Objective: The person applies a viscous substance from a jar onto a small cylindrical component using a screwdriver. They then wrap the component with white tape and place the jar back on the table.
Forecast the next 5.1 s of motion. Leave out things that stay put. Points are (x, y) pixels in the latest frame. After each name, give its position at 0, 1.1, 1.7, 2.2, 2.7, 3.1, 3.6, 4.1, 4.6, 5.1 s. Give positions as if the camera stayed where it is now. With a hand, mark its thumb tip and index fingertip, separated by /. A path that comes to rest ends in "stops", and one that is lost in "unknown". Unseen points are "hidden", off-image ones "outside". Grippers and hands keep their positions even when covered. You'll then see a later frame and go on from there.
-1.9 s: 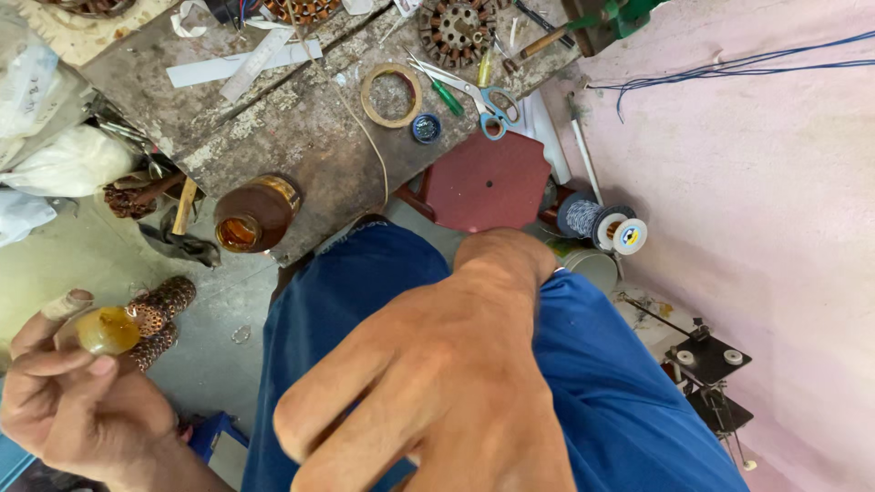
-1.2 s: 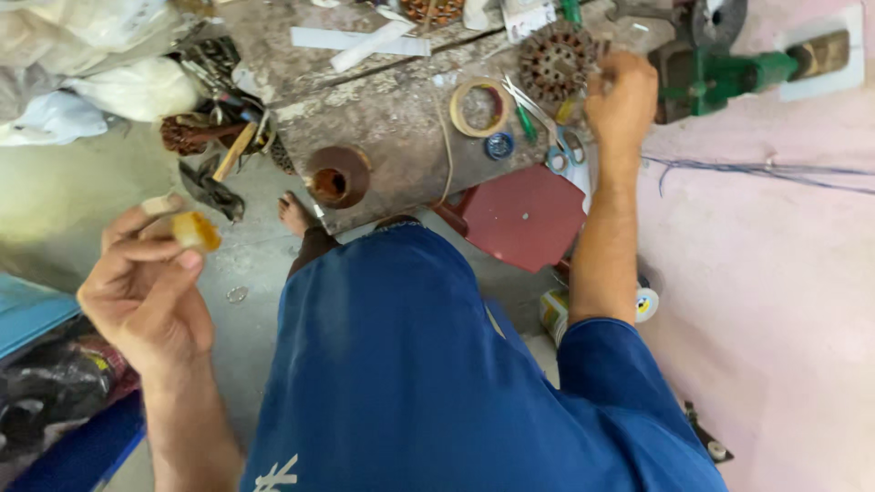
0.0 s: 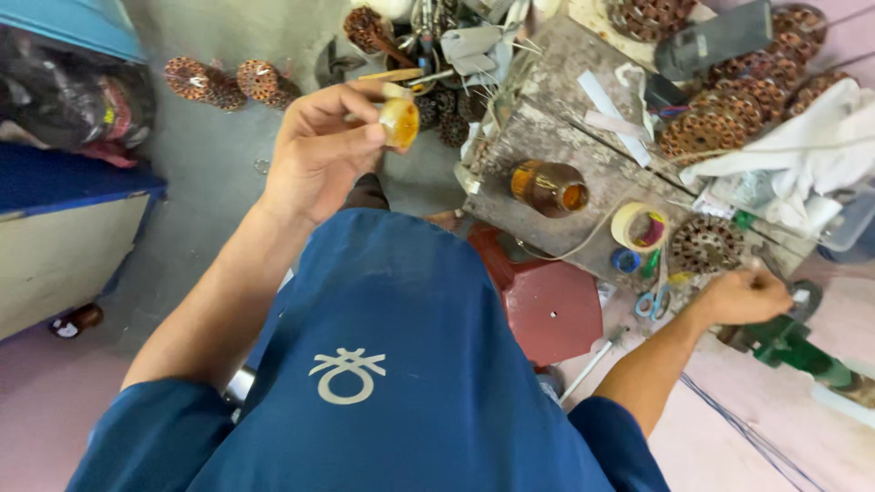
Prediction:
translucent yellowish bottle cap: (398, 123) (464, 159) (462, 164) (453, 165) (460, 179) (463, 179) (467, 178) (470, 180) (471, 183) (463, 158)
small white cloth scrap: hidden (509, 177) (480, 144) (467, 153) (474, 183) (503, 195) (489, 183) (488, 166) (490, 186) (519, 180)
left hand: (377, 128)/(373, 120) (443, 161)/(444, 155) (441, 156)/(442, 154) (439, 157)/(436, 155) (441, 170)/(448, 162) (440, 168)/(443, 167) (440, 188)/(442, 178) (454, 181)/(459, 171) (454, 204)/(462, 190) (445, 165)/(446, 156)
right hand: (769, 263)/(769, 268) (506, 197)/(533, 199) (491, 161)/(499, 156) (477, 156)/(515, 123) (480, 170)/(520, 167) (508, 196)/(569, 214) (503, 189)/(575, 208) (496, 179)/(558, 185) (493, 199)/(563, 150) (526, 182)/(596, 179)

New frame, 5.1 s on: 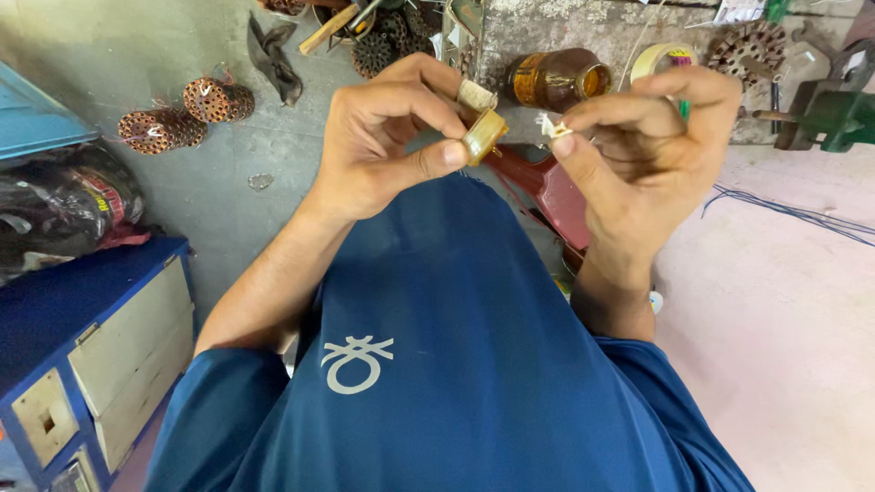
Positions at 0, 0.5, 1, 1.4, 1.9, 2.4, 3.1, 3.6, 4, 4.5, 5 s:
translucent yellowish bottle cap: (484, 137) (490, 134) (495, 130) (495, 125) (499, 130) (508, 145) (454, 178) (169, 224) outside outside outside
small white cloth scrap: (554, 128) (502, 152) (507, 140) (507, 135) (515, 143) (524, 161) (476, 195) (176, 242) outside outside outside
left hand: (466, 154)/(463, 142) (471, 154)/(466, 145) (477, 150)/(475, 136) (482, 145)/(480, 131) (492, 152)/(483, 137) (499, 167)/(494, 153) (440, 205)/(435, 198) (182, 253)/(160, 242) (2, 272)/outside outside outside
right hand: (562, 128)/(653, 93) (508, 157)/(572, 133) (507, 149)/(582, 123) (509, 146)/(537, 130) (507, 143)/(592, 102) (516, 165)/(594, 144) (483, 201)/(559, 176) (190, 245)/(174, 235) outside outside outside

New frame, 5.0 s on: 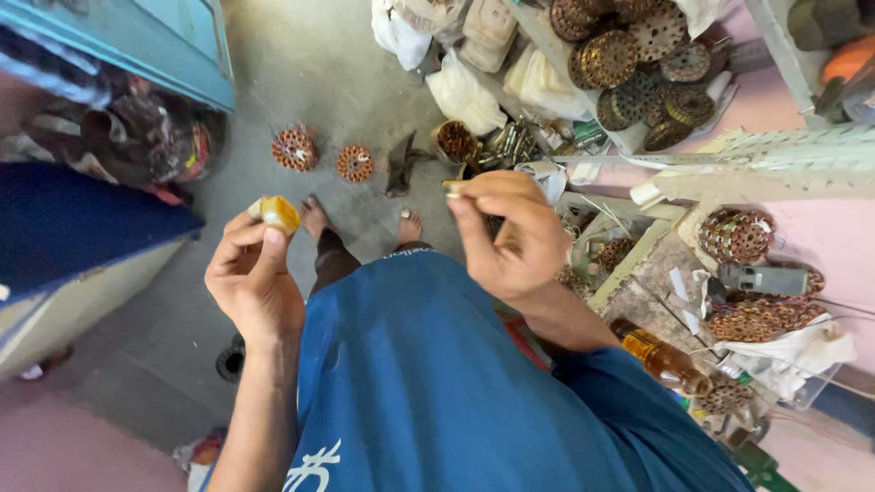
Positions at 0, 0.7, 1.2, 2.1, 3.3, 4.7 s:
translucent yellowish bottle cap: (279, 215) (232, 56) (297, 58) (457, 205) (499, 251) (767, 476)
green-handled screwdriver: (670, 425) (670, 425) (670, 425) (670, 425) (670, 425) (637, 372)
left hand: (275, 236)/(268, 232) (220, 71)/(215, 61) (280, 61)/(283, 56) (428, 184)/(445, 191) (474, 266)/(479, 247) (763, 486)/(749, 472)
right hand: (456, 201)/(487, 199) (384, 93)/(390, 93) (397, 134)/(403, 133) (478, 273)/(498, 251) (521, 259)/(542, 253) (687, 427)/(702, 433)

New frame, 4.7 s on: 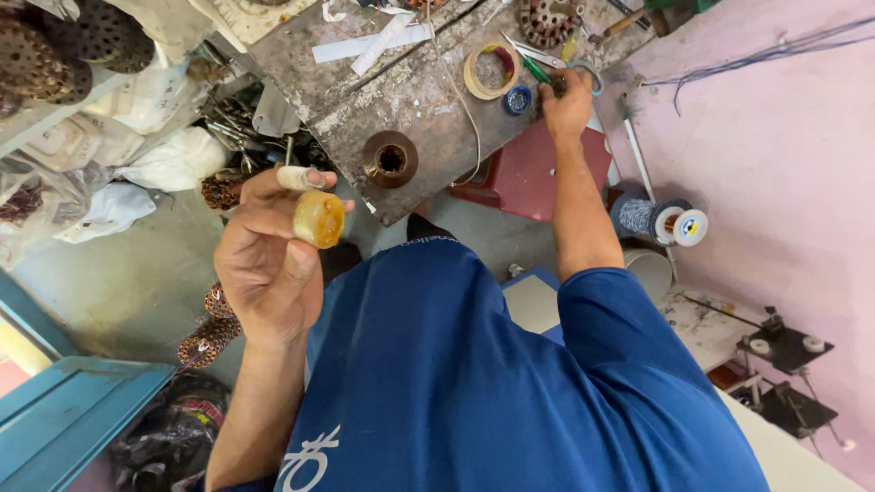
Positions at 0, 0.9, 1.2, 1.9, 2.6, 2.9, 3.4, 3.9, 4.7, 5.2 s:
translucent yellowish bottle cap: (319, 219) (298, 310) (277, 323) (297, 353) (294, 338) (286, 347) (283, 356) (293, 349) (290, 335) (268, 352)
green-handled screwdriver: (536, 71) (496, 280) (507, 282) (421, 233) (450, 224) (460, 336) (466, 345) (489, 364) (518, 332) (508, 374)
left hand: (309, 246)/(312, 239) (286, 346)/(275, 331) (268, 357)/(257, 342) (262, 368)/(273, 358) (248, 343)/(281, 333) (236, 351)/(275, 346) (242, 370)/(274, 361) (276, 375)/(277, 359) (262, 353)/(268, 348) (232, 378)/(248, 355)
right hand: (544, 82)/(554, 68) (441, 298)/(486, 235) (446, 282)/(488, 245) (372, 261)/(408, 199) (404, 261)/(504, 171) (419, 327)/(491, 360) (424, 321)/(543, 388) (453, 363)/(540, 423) (463, 334)/(446, 354) (506, 367)/(435, 352)

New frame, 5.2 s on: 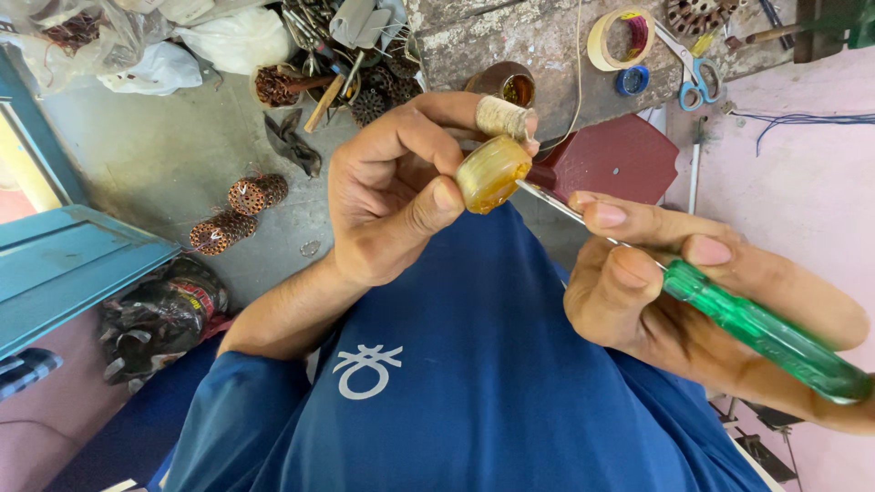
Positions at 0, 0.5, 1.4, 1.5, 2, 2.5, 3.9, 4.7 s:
translucent yellowish bottle cap: (492, 174) (493, 189) (501, 177) (497, 169) (499, 157) (495, 174) (497, 192) (557, 190)
green-handled screwdriver: (690, 284) (715, 276) (673, 343) (647, 365) (609, 300) (650, 259) (790, 295) (649, 294)
left hand: (451, 190)/(455, 177) (453, 211)/(456, 195) (466, 194)/(463, 183) (463, 180)/(459, 180) (475, 173)/(465, 174) (457, 175)/(456, 179) (482, 227)/(473, 209) (503, 185)/(587, 195)
right hand: (715, 269)/(600, 247) (655, 233)/(647, 257) (682, 391)/(635, 277) (621, 366)/(634, 314) (554, 314)/(608, 318) (582, 210)/(775, 255) (702, 235)/(643, 240) (616, 255)/(736, 344)

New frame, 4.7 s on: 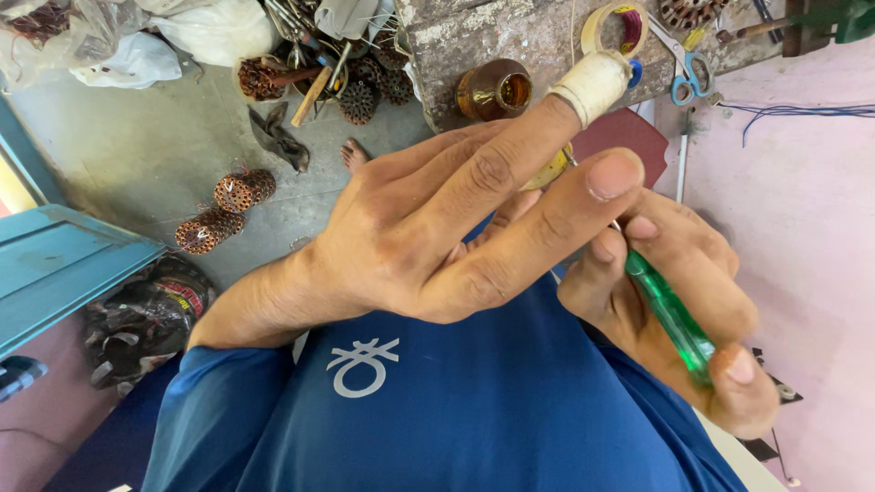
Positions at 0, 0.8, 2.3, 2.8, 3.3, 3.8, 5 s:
translucent yellowish bottle cap: (547, 169) hidden hidden hidden hidden (504, 74) (504, 74)
green-handled screwdriver: (645, 276) (711, 227) (653, 101) (691, 92) (735, 60) (683, 59) hidden
left hand: (491, 167)/(577, 172) (511, 154)/(531, 97) unknown
right hand: (610, 237)/(736, 324) (696, 178)/outside (641, 85)/(655, 62) (679, 73)/(696, 49) (724, 43)/(747, 19) (668, 42)/(672, 19) (536, 10)/outside

